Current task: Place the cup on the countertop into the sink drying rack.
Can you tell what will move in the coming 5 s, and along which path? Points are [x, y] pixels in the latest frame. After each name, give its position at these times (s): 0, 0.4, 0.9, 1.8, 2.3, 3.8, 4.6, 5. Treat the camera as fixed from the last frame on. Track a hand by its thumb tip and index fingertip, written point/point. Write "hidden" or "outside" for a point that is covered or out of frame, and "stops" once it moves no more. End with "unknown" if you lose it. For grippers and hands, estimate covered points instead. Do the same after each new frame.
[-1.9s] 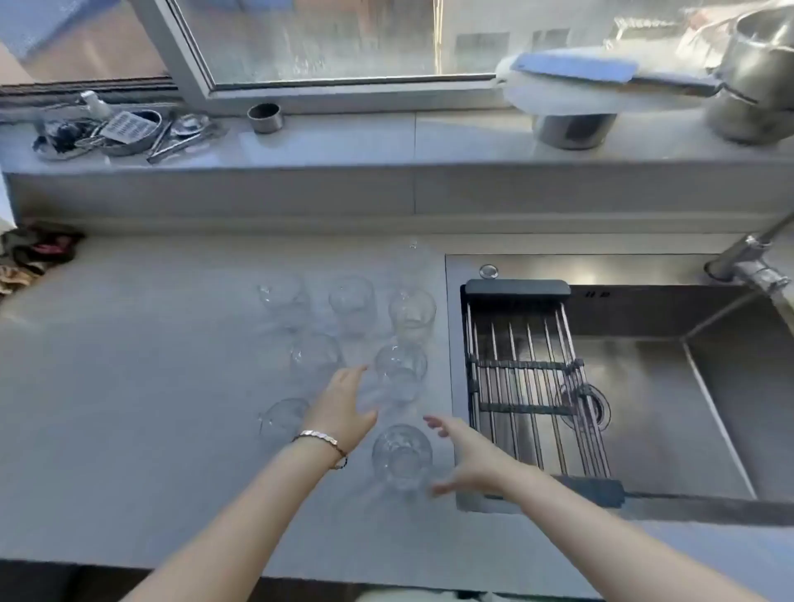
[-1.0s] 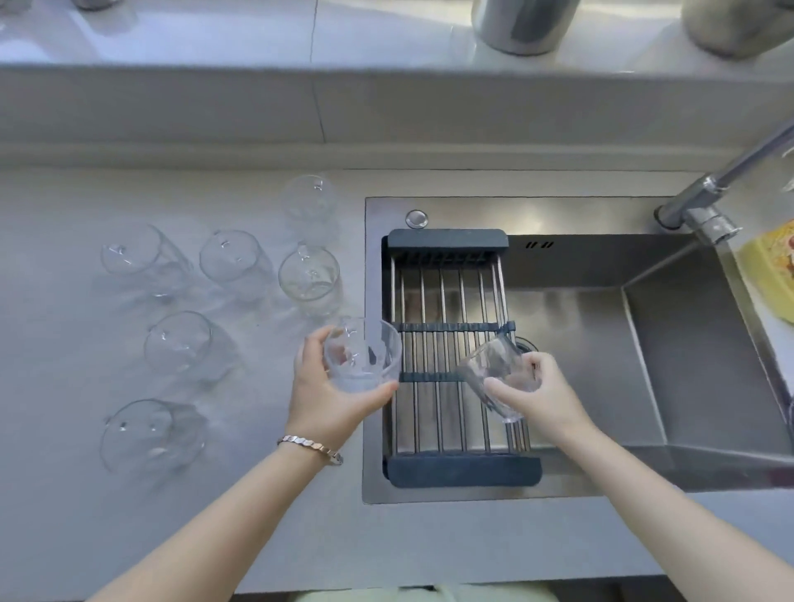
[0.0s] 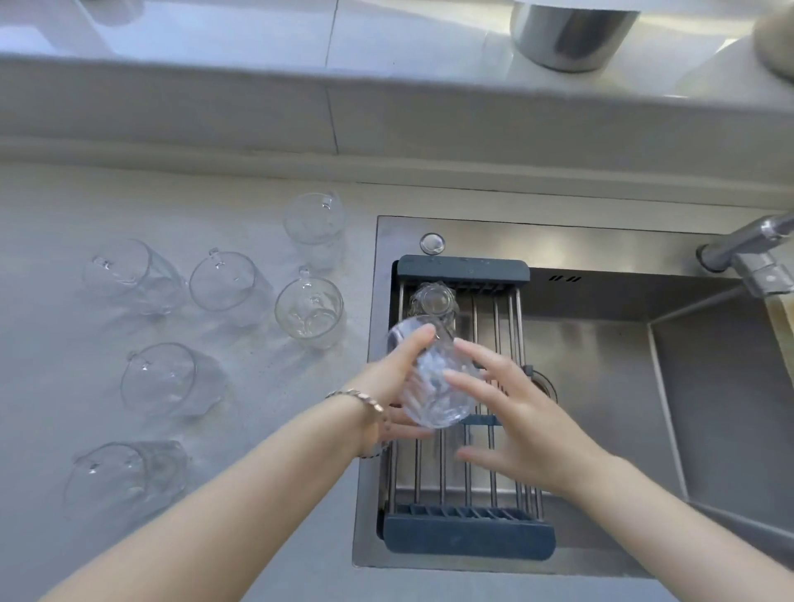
clear glass mug: [429, 372] [525, 325] [486, 302] stops
clear glass mug: [310, 310] [310, 310] [310, 310] [362, 356] [436, 364] [434, 352] hidden hidden
clear glass mug: [228, 284] [228, 284] [228, 284] [244, 300] [333, 379] [481, 353] stops
clear glass mug: [315, 223] [315, 223] [315, 223] [315, 223] [315, 223] [315, 223] [315, 223] [322, 246]
left hand: [448, 332]/[440, 379] [477, 307]/[473, 336] [432, 323]/[440, 275] [268, 323]/[224, 266] [352, 408]/[326, 327] [432, 371]/[442, 323] [203, 398]/[189, 325] [187, 402]/[196, 336]
right hand: [455, 452]/[436, 368] [511, 345]/[537, 294] [476, 312]/[499, 272] [348, 395]/[373, 329] [413, 376]/[454, 346] [468, 376]/[492, 326] [289, 287]/[355, 238] [293, 267]/[346, 245]

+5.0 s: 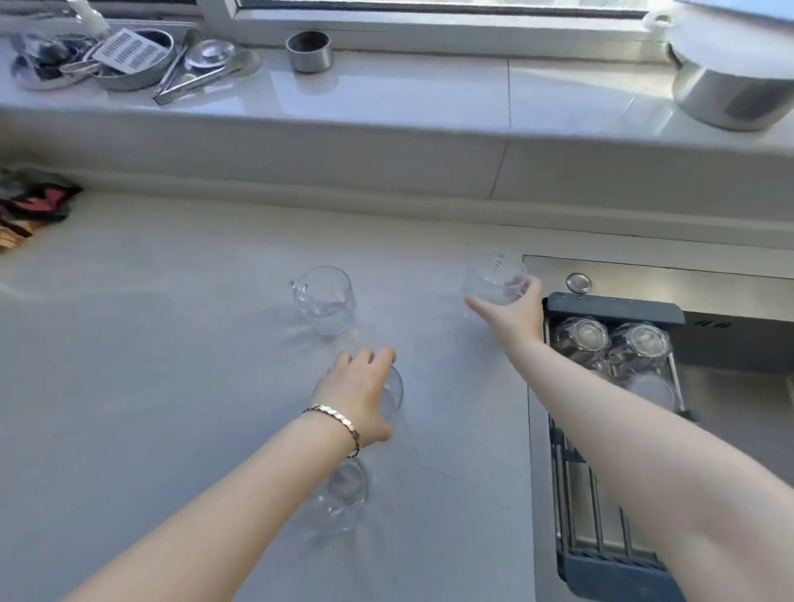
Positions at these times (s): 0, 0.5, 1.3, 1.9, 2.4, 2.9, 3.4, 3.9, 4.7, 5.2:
clear glass mug: [498, 281] [673, 492] [609, 455] [652, 452] [602, 451] [594, 446] stops
clear glass mug: [378, 390] [501, 417] [547, 461] [725, 498] [664, 454] stops
clear glass mug: [335, 494] [335, 494] [335, 494] [335, 494] [335, 494] [335, 494] [345, 489] [631, 509] [618, 524] [706, 596]
clear glass mug: [325, 299] [325, 299] [325, 299] [325, 299] [325, 299] [325, 299] [323, 301] [367, 345] [536, 523] outside
left hand: [386, 417]/[390, 356] [521, 446]/[517, 371] [588, 499]/[558, 415] [699, 449]/[649, 431] [599, 466]/[609, 419] [400, 374]/[398, 344] [343, 339]/[282, 281] [396, 367]/[355, 318] [588, 586]/[529, 469] [780, 509]/[693, 467]
right hand: [468, 298]/[510, 281] [649, 509]/[671, 463] [629, 509]/[623, 449] [756, 555]/[774, 490] [658, 454]/[690, 436] [487, 502]/[478, 452] [344, 531]/[350, 446] [603, 523]/[632, 474] [617, 550]/[627, 485] outside

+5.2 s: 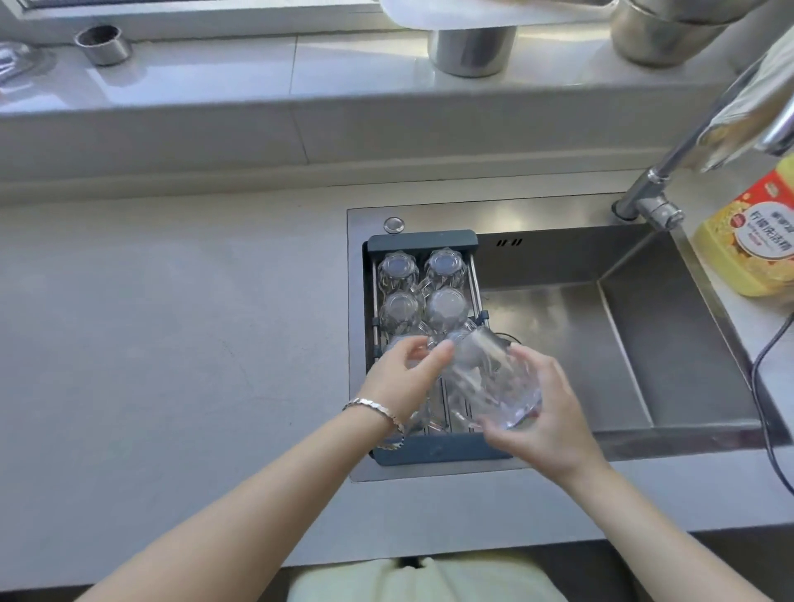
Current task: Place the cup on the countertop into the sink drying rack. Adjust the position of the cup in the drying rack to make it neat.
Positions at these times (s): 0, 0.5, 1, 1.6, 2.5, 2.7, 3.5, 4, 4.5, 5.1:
clear glass mug: [444, 269] [444, 269] [444, 269] [444, 269] [439, 272] [447, 274] [475, 252] [457, 262] [447, 269] [439, 270]
clear glass mug: [491, 376] [476, 390] [478, 393] [468, 401] [474, 407] stops
left hand: [456, 345]/[432, 339] [407, 420]/[419, 381] [401, 414]/[422, 382] [405, 414]/[426, 381] [386, 278]/[420, 255] [382, 275]/[413, 254] [395, 279]/[401, 254] [407, 277]/[402, 249] stops
right hand: [479, 418]/[499, 346] [448, 382]/[493, 374] [453, 378]/[501, 373] [447, 398]/[481, 368] [440, 277]/[428, 260] [444, 279]/[440, 254] [466, 266]/[465, 228] [440, 254]/[475, 243] [432, 256]/[471, 262] [426, 268]/[458, 260]

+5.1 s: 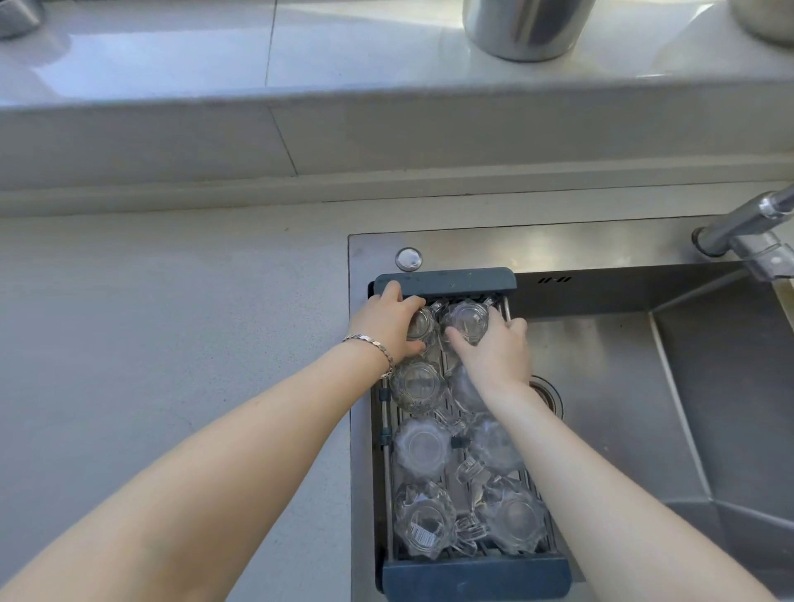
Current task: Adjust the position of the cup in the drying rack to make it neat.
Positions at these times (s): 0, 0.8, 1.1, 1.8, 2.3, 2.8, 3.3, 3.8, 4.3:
clear glass mug: [466, 387] [470, 378] [550, 383] [491, 383] [475, 378] stops
clear glass mug: [494, 443] [494, 443] [494, 443] [494, 443] [494, 443] [494, 443] [485, 442] [516, 444] [536, 460]
left hand: [424, 339]/[421, 292] [401, 403]/[447, 369] [408, 399]/[451, 363] [439, 402]/[418, 345] [435, 399]/[419, 339] [441, 398]/[417, 342] [437, 457]/[427, 412] [441, 464]/[424, 410] [441, 467]/[424, 412]
right hand: [451, 325]/[491, 308] [454, 402]/[470, 341] [518, 396]/[564, 340] [510, 410]/[481, 357] [497, 397]/[492, 348] [472, 405]/[506, 355] [479, 471]/[484, 402] [507, 473]/[523, 403] [509, 467]/[533, 413]

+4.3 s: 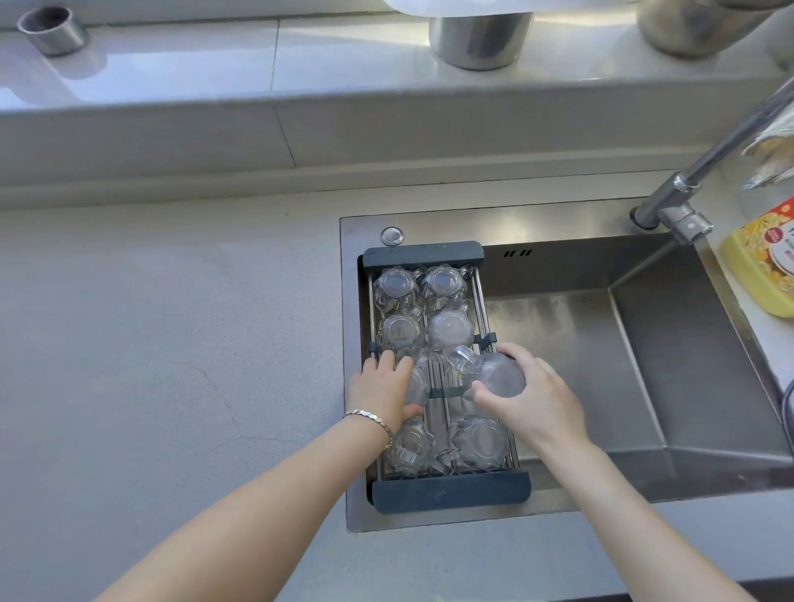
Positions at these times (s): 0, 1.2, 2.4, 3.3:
clear glass mug: [494, 376] [455, 379] [457, 386] [457, 386]
clear glass mug: [479, 442] [479, 442] [543, 424] [486, 439]
left hand: [421, 401]/[407, 358] [423, 399]/[405, 355] [414, 467]/[414, 426] [423, 464]/[411, 414]
right hand: [473, 382]/[493, 344] [455, 400]/[473, 366] [538, 427]/[556, 387] [486, 412]/[504, 445]

